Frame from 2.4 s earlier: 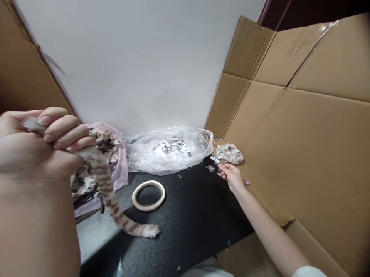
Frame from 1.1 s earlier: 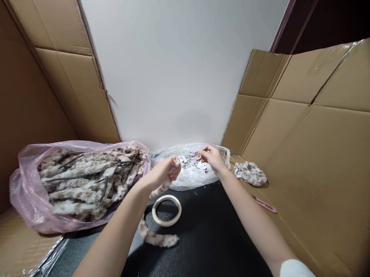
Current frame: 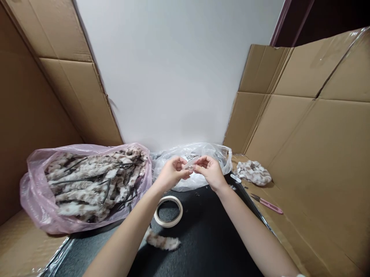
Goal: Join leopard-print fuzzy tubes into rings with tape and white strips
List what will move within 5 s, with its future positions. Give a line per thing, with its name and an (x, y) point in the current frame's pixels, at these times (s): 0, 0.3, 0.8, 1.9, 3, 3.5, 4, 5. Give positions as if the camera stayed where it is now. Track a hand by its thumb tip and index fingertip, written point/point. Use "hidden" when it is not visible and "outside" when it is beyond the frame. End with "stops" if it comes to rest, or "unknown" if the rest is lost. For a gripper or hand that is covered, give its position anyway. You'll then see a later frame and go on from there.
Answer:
leopard-print fuzzy tube: (148, 229) (149, 227) (151, 221) (154, 223) (155, 216) (155, 216) (157, 213) (160, 209)
small white strip: (191, 162) (189, 165) (185, 162) (189, 162) (192, 165) (191, 172) hidden hidden
left hand: (197, 172)/(188, 166) (195, 170)/(187, 167) (190, 165)/(184, 158) (190, 163)/(182, 160) (194, 167)/(189, 175) (194, 167)/(190, 177) (193, 166)/(189, 180) (176, 151)/(168, 160)
right hand: (191, 167)/(198, 163) (191, 165)/(197, 165) (190, 167)/(191, 164) (189, 166)/(189, 167) (191, 166)/(193, 163) (189, 168)/(190, 165) (194, 169)/(192, 165) (187, 219)/(183, 202)

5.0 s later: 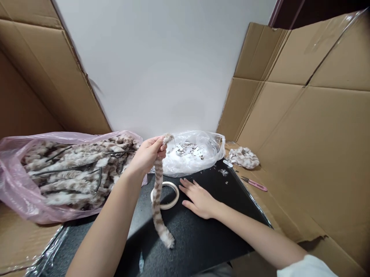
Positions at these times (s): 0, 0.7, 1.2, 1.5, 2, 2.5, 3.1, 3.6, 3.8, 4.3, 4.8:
leopard-print fuzzy tube: (157, 192) (152, 189) (145, 187) (140, 182) (149, 183) (157, 184) (162, 183) (161, 184) (158, 185) (154, 188) (153, 196)
roll of white tape: (165, 195) (165, 195) (165, 195) (165, 195) (169, 191) (175, 188) (177, 187) (180, 184) (184, 180) (193, 176) (193, 174)
small white strip: hidden (164, 137) (158, 133) (148, 139) (169, 150) (178, 152) (178, 150) hidden hidden hidden hidden
left hand: (171, 136)/(163, 146) (158, 130)/(152, 144) (150, 127)/(146, 139) (140, 125)/(142, 124) (163, 138)/(166, 140) (175, 148)/(166, 148) (174, 146)/(163, 145) (172, 152)/(173, 150) (171, 155)/(175, 156) (179, 162)/(184, 163) (189, 183)/(186, 181)
right hand: (183, 201)/(179, 186) (181, 234)/(178, 202) (193, 218)/(190, 192) (192, 199)/(191, 182) (179, 201)/(175, 199) (183, 200)/(181, 199) (184, 198)/(182, 197) (187, 189)/(185, 190) (193, 182)/(191, 183) (206, 168)/(202, 178) (202, 172)/(200, 170)

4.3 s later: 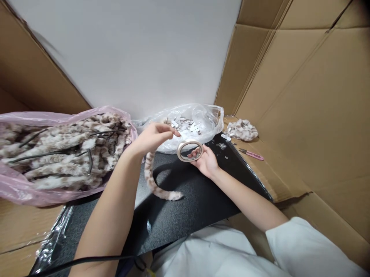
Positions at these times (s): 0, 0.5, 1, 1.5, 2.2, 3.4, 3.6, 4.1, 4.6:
leopard-print fuzzy tube: (149, 166) (150, 173) (146, 172) (149, 171) (151, 176) (157, 176) (157, 175) (158, 176) (160, 179)
roll of white tape: (190, 151) (189, 149) (183, 152) (191, 158) (184, 161) (195, 156) (199, 151) (201, 147) (204, 155)
left hand: (173, 138)/(179, 138) (186, 158)/(183, 157) (180, 164)/(175, 161) (186, 164)/(184, 162) (192, 154)/(185, 160) (195, 156)/(193, 163) (191, 153)/(192, 160) (192, 151)/(195, 158) (199, 160)/(202, 167)
right hand: (202, 142)/(199, 153) (199, 146)/(197, 145) (197, 147)/(195, 147) (199, 148)/(196, 157) (194, 156)/(193, 153) (199, 157)/(204, 158) (206, 152)/(209, 154) (208, 147)/(209, 147) (207, 144)/(214, 156)

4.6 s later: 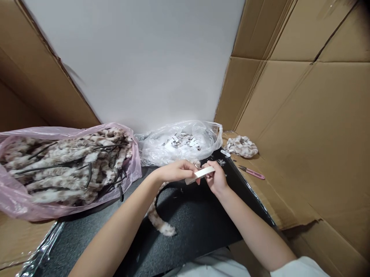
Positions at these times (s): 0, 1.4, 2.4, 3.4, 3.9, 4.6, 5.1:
roll of white tape: (200, 174) (197, 184) (209, 165) (205, 172) (207, 169) (199, 166) (192, 158)
left hand: (196, 178)/(198, 186) (194, 181)/(193, 185) (202, 176)/(203, 176) (198, 175)/(202, 182) (200, 182)/(207, 184) (203, 168)/(197, 173) (199, 169)/(193, 171)
right hand: (205, 161)/(212, 174) (197, 166)/(203, 177) (217, 155)/(210, 159) (212, 159)/(210, 166) (206, 158)/(206, 166) (205, 165)/(206, 161) (202, 167)/(199, 163)

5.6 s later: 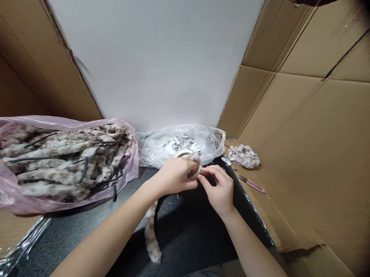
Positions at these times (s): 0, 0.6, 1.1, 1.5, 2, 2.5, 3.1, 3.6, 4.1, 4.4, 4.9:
leopard-print fuzzy tube: (151, 210) (149, 211) (148, 210) (145, 212) (140, 195) (137, 194) (140, 195) (136, 205) (137, 198) stops
roll of white tape: (188, 165) (187, 171) (186, 174) (184, 183) (183, 191) (179, 182) (183, 189) (179, 184) (175, 190) (176, 192) (172, 188)
torn piece of white tape: hidden hidden hidden hidden (199, 190) (194, 195) (192, 195) (190, 196) (184, 197) (185, 200) (204, 203)
left hand: (193, 179)/(187, 180) (188, 187)/(184, 184) (186, 190)/(183, 187) (183, 196)/(176, 193) (181, 206)/(172, 208) (187, 191)/(171, 199) (178, 199)/(174, 206) (184, 192)/(172, 199) (178, 188)/(161, 195) (179, 189)/(162, 195) (176, 198)/(169, 201)
right hand: (200, 174)/(200, 172) (196, 179)/(198, 177) (195, 181)/(198, 183) (193, 186)/(196, 191) (202, 186)/(205, 193) (217, 202)/(220, 211) (187, 195)/(195, 195) (198, 196)/(202, 201) (193, 206)/(195, 210) (192, 214)/(194, 217) (209, 208)/(214, 213)

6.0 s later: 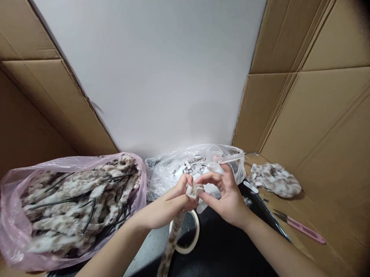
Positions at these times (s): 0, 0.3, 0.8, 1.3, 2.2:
leopard-print fuzzy tube: (172, 240) (169, 238) (196, 190) (159, 253) (158, 258)
torn piece of white tape: (230, 158) (229, 154) (227, 158) (223, 156) (198, 208)
left hand: (191, 201)/(191, 191) (193, 189)/(192, 185) (195, 198)/(197, 188) (195, 192)/(194, 204) (193, 193)/(191, 205)
right hand: (200, 192)/(212, 160) (202, 183)/(214, 159) (201, 187)/(213, 165) (201, 184)/(212, 162) (192, 197)/(199, 212)

